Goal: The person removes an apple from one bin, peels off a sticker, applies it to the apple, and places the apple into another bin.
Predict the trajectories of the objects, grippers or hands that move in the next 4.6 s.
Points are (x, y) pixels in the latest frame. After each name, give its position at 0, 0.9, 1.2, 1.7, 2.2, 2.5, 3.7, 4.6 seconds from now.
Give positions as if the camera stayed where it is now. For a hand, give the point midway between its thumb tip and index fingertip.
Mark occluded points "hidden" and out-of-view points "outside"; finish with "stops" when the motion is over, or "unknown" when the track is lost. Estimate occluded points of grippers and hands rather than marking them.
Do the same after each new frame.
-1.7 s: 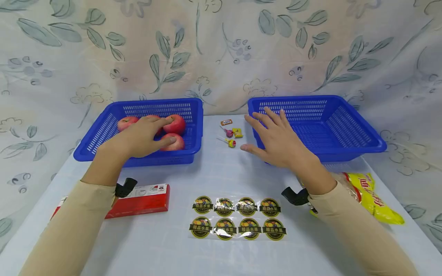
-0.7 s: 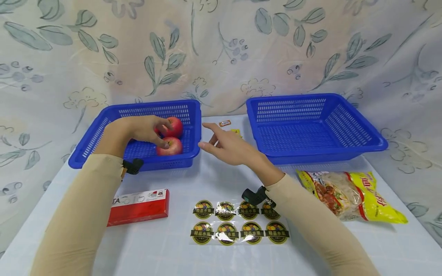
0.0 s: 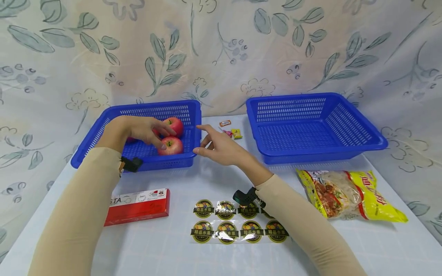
red apple: (171, 147) (172, 147) (171, 143) (171, 135) (192, 143) (204, 151) (226, 168) (226, 166)
left hand: (171, 143) (176, 147) (177, 140) (177, 133) (190, 141) (202, 149) (223, 167) (199, 205)
right hand: (196, 138) (197, 137) (197, 138) (204, 135) (210, 143) (215, 150) (233, 166) (236, 178)

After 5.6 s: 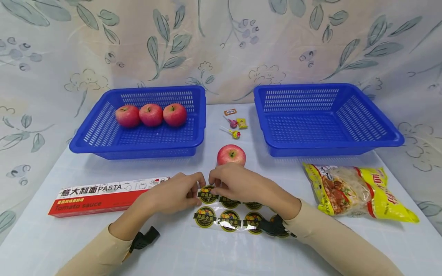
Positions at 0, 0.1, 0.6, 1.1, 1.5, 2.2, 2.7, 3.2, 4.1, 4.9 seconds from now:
round black and gold sticker: (208, 195) (208, 195) (212, 189) (229, 183) (232, 177) (233, 169) stops
left hand: (203, 198) (203, 198) (201, 198) (220, 182) (223, 174) (223, 166) (226, 162) (230, 159) (228, 163) (227, 155)
right hand: (213, 191) (213, 192) (219, 187) (233, 180) (236, 175) (238, 164) (239, 161) (237, 159) stops

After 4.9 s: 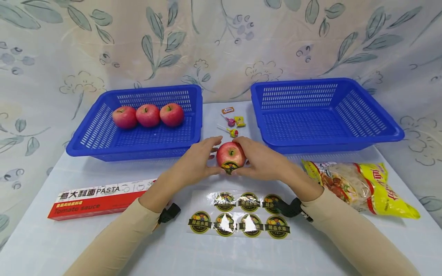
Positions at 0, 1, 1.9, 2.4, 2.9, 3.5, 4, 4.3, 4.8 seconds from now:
red apple: (231, 156) (274, 100) (275, 105) stops
round black and gold sticker: (230, 167) (275, 109) (278, 111) (275, 115) stops
left hand: (224, 155) (261, 131) (268, 128) (267, 128) (232, 117) (183, 98) (171, 100) (168, 102) (176, 112)
right hand: (234, 157) (279, 100) (277, 103) (274, 104) (266, 91) (232, 114) (205, 128) (199, 129) (198, 130)

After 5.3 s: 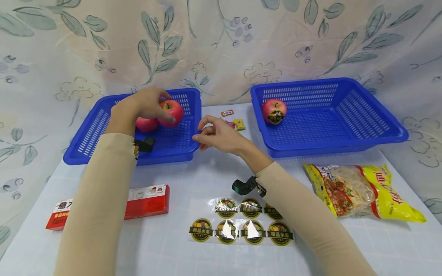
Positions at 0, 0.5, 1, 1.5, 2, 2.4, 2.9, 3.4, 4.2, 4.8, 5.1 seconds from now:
red apple: (170, 113) (176, 120) (192, 133) (221, 154) (230, 169) stops
round black and gold sticker: (226, 208) (226, 208) (226, 208) (226, 208) (226, 208) (226, 208) (226, 208) (226, 208) (224, 206) (224, 195) (228, 188)
left hand: (174, 109) (178, 117) (192, 131) (221, 153) (230, 170) (228, 165) (215, 194) (217, 207) (215, 206) (215, 202) (222, 189)
right hand: (198, 135) (201, 134) (214, 136) (233, 155) (242, 170) (240, 167) (247, 179) (235, 194) (230, 203) (231, 192) (233, 186)

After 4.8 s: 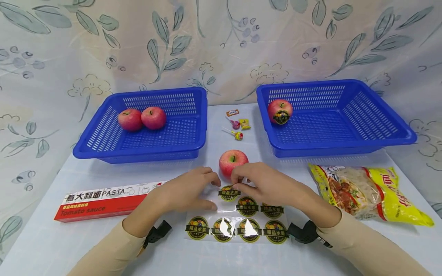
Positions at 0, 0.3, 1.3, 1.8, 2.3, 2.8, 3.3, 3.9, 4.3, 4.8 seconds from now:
red apple: (233, 164) (233, 164) (236, 162) (236, 162) (235, 163) (234, 163) (234, 164) (247, 170) (272, 145) (294, 106)
round black and gold sticker: (229, 192) (232, 186) (236, 177) (237, 177) (236, 178) (235, 175) (235, 173) (251, 182) (276, 154) (297, 113)
left hand: (220, 199) (227, 186) (229, 174) (228, 173) (228, 174) (228, 176) (227, 176) (231, 161) (257, 141) (272, 132)
right hand: (235, 190) (238, 183) (240, 169) (240, 167) (236, 164) (235, 165) (236, 165) (251, 171) (274, 145) (295, 106)

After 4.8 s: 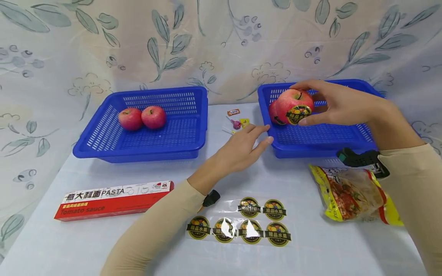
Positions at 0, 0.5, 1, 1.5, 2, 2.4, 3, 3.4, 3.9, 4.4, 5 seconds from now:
red apple: (295, 107) (301, 95) (308, 100) (306, 109) stops
round black and gold sticker: (298, 114) (303, 100) (310, 105) (309, 114) stops
left hand: (272, 133) (278, 137) (277, 138) (277, 137) (251, 119) (214, 110) (183, 99) (166, 93) (154, 105) (159, 114) (164, 106)
right hand: (297, 107) (303, 93) (310, 99) (308, 107) (307, 96) (287, 106) (251, 130) (227, 135) (208, 139) (202, 132) (203, 132)

